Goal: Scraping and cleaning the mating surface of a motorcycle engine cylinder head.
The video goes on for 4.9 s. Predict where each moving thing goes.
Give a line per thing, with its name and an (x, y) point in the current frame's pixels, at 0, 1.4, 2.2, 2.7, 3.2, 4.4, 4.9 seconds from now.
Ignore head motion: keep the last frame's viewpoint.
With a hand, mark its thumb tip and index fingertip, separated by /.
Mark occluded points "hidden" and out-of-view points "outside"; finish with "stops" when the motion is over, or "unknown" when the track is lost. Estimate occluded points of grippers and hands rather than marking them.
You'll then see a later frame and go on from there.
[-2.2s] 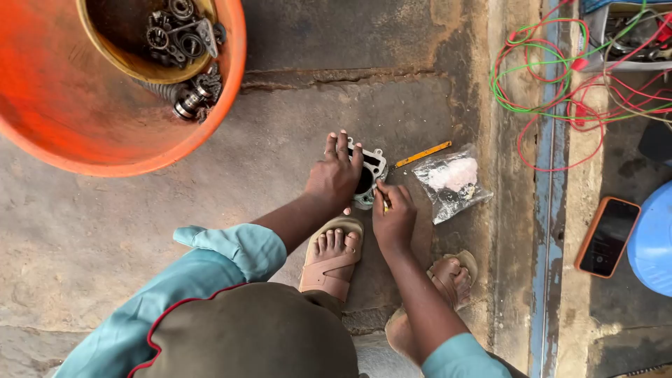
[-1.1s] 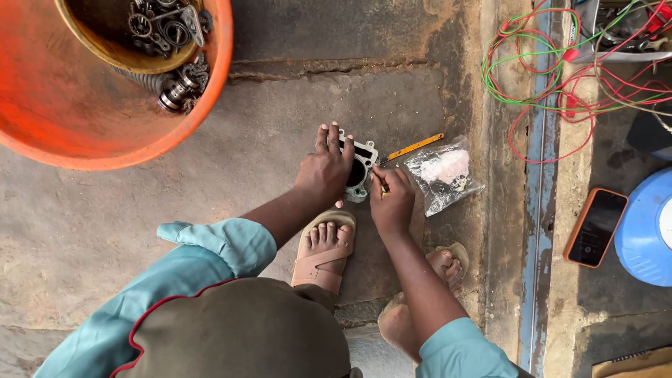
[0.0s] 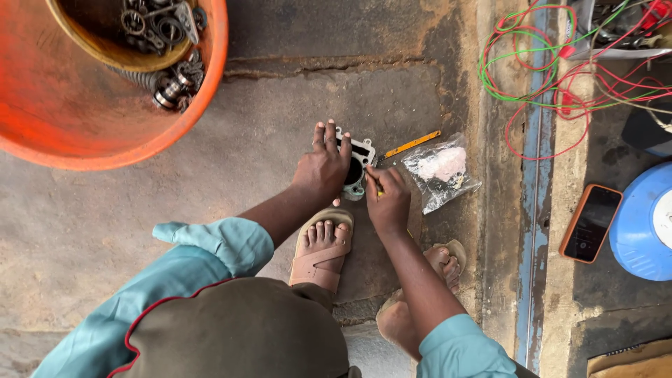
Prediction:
yellow utility knife: (379, 192) (383, 192) (379, 196) (378, 207) (380, 202) (379, 195) (380, 202)
right hand: (369, 177)/(370, 170) (370, 177)/(373, 173) (368, 180)/(371, 178) (364, 188)/(367, 185) (366, 182)/(369, 178) (368, 180)/(371, 178) (369, 184)/(372, 184)

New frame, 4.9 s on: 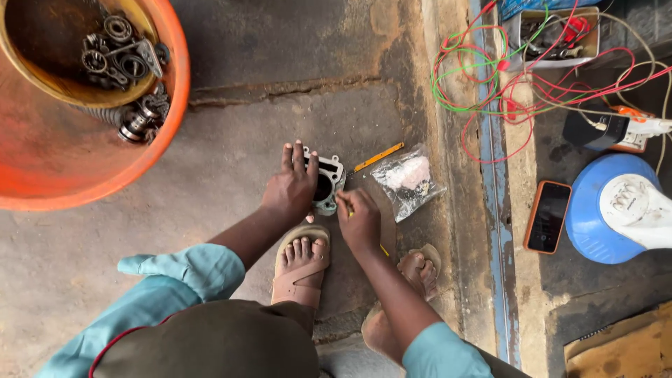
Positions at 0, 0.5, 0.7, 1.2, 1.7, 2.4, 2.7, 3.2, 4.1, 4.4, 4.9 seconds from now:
right hand: (339, 199)/(342, 198) (339, 193)/(342, 190) (336, 206)/(339, 203) (338, 198)/(341, 194) (340, 198)/(343, 195) (344, 191)/(346, 188) (344, 194)/(347, 190) (342, 195)/(344, 190) (339, 203)/(341, 200) (340, 193)/(342, 190) (344, 189)/(346, 182)

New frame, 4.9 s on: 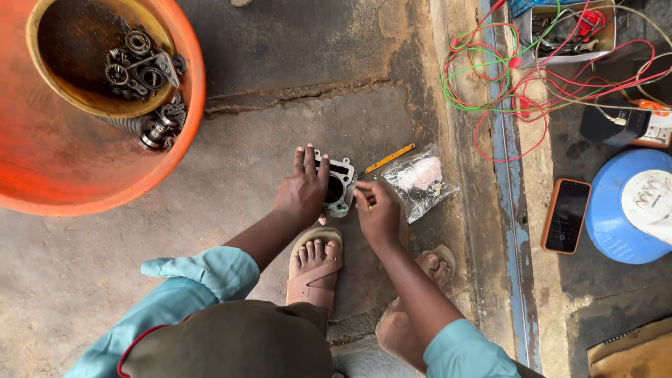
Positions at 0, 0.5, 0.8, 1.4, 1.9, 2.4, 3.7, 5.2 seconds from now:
yellow utility knife: (371, 207) (367, 214) (378, 230) (365, 223) stops
left hand: (321, 217)/(322, 153) (318, 195)/(323, 151) (308, 188)/(331, 152) (333, 216)/(342, 157) (333, 212)/(343, 159) (342, 209)/(341, 159) (324, 225)/(344, 159) (326, 224)/(343, 158)
right hand: (357, 190)/(358, 184) (353, 198)/(356, 196) (371, 195)/(374, 197) (342, 213)/(345, 201) (338, 214)/(348, 206) (341, 213)/(348, 204) stops

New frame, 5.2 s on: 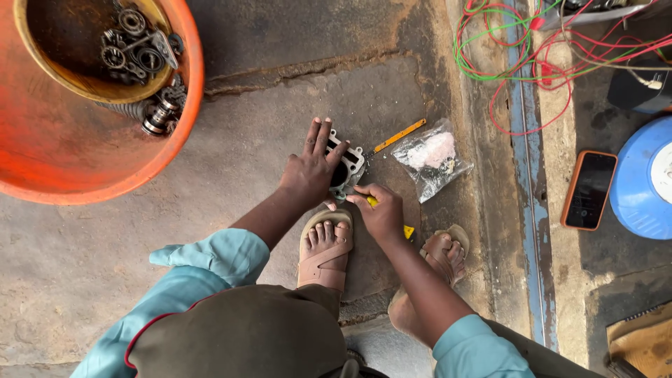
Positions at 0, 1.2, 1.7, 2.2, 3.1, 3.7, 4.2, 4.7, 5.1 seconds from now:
yellow utility knife: (375, 204) (375, 202) (373, 204) (372, 209) (394, 149) (359, 186) (345, 177) (344, 183) (342, 177)
silver engine cylinder block: (339, 167) (337, 166) (340, 166) (339, 167) (312, 149) (299, 130) (306, 148) stops
left hand: (331, 210)/(347, 141) (331, 206)/(346, 141) (335, 201)/(348, 140) (331, 190)/(346, 140) (221, 115)/(212, 36) (297, 165)/(254, 111) (332, 185)/(275, 137) stops
right hand: (351, 196)/(356, 191) (349, 197)/(355, 190) (348, 197)/(353, 191) (350, 199)/(353, 198) (365, 101)/(365, 100) (337, 147)/(336, 147) (331, 166)/(334, 153) (327, 173)/(331, 162) (329, 169)/(331, 164)

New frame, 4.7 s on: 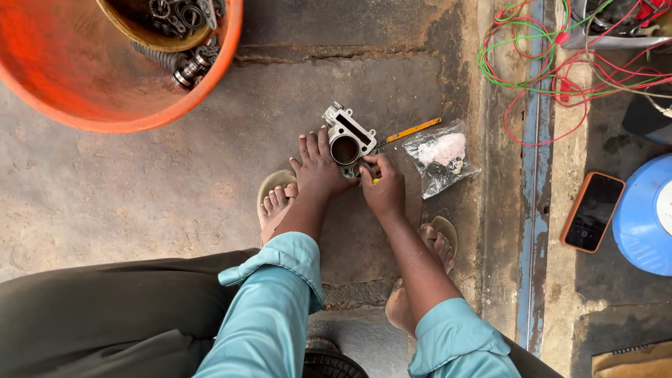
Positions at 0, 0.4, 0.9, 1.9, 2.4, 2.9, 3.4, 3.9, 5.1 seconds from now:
yellow utility knife: (376, 180) (373, 174) (372, 173) (397, 219) (390, 208) (388, 193) (386, 187) hidden (377, 205)
left hand: (361, 180)/(320, 127) (360, 182)/(319, 128) (359, 180)/(317, 126) (342, 166)/(327, 109) (345, 167)/(356, 112) (355, 170)/(360, 116) (354, 176)/(358, 122) (355, 178)/(359, 124) (359, 172)/(353, 123)
right hand: (361, 168)/(366, 158) (363, 166)/(365, 161) (358, 168)/(364, 162) (385, 176)/(384, 185) (379, 165)/(377, 167) (359, 169)/(362, 177) (358, 164)/(367, 182) (361, 167)/(366, 186) (371, 163)/(365, 180)

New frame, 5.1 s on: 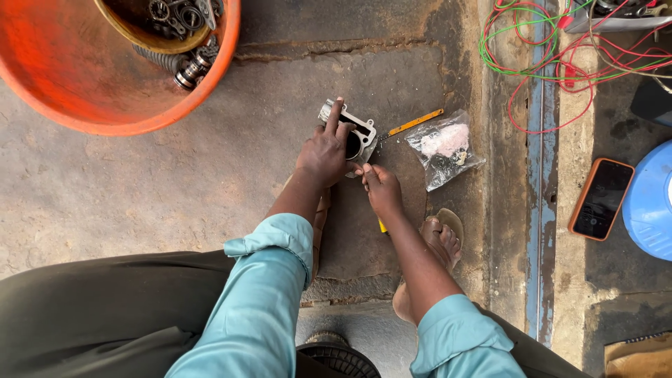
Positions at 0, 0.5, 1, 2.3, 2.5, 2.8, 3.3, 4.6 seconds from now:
yellow utility knife: (376, 206) (387, 197) (396, 191) (396, 188) (380, 177) stops
left hand: (356, 173)/(349, 124) (358, 180)/(347, 123) (354, 185)/(350, 125) stops
right hand: (368, 163)/(363, 180) (379, 156)/(375, 172) (386, 158)/(379, 166) (384, 145)/(380, 161) (362, 165)/(370, 181) (366, 160)/(372, 174) (363, 164)/(371, 181) (358, 163)/(366, 178)

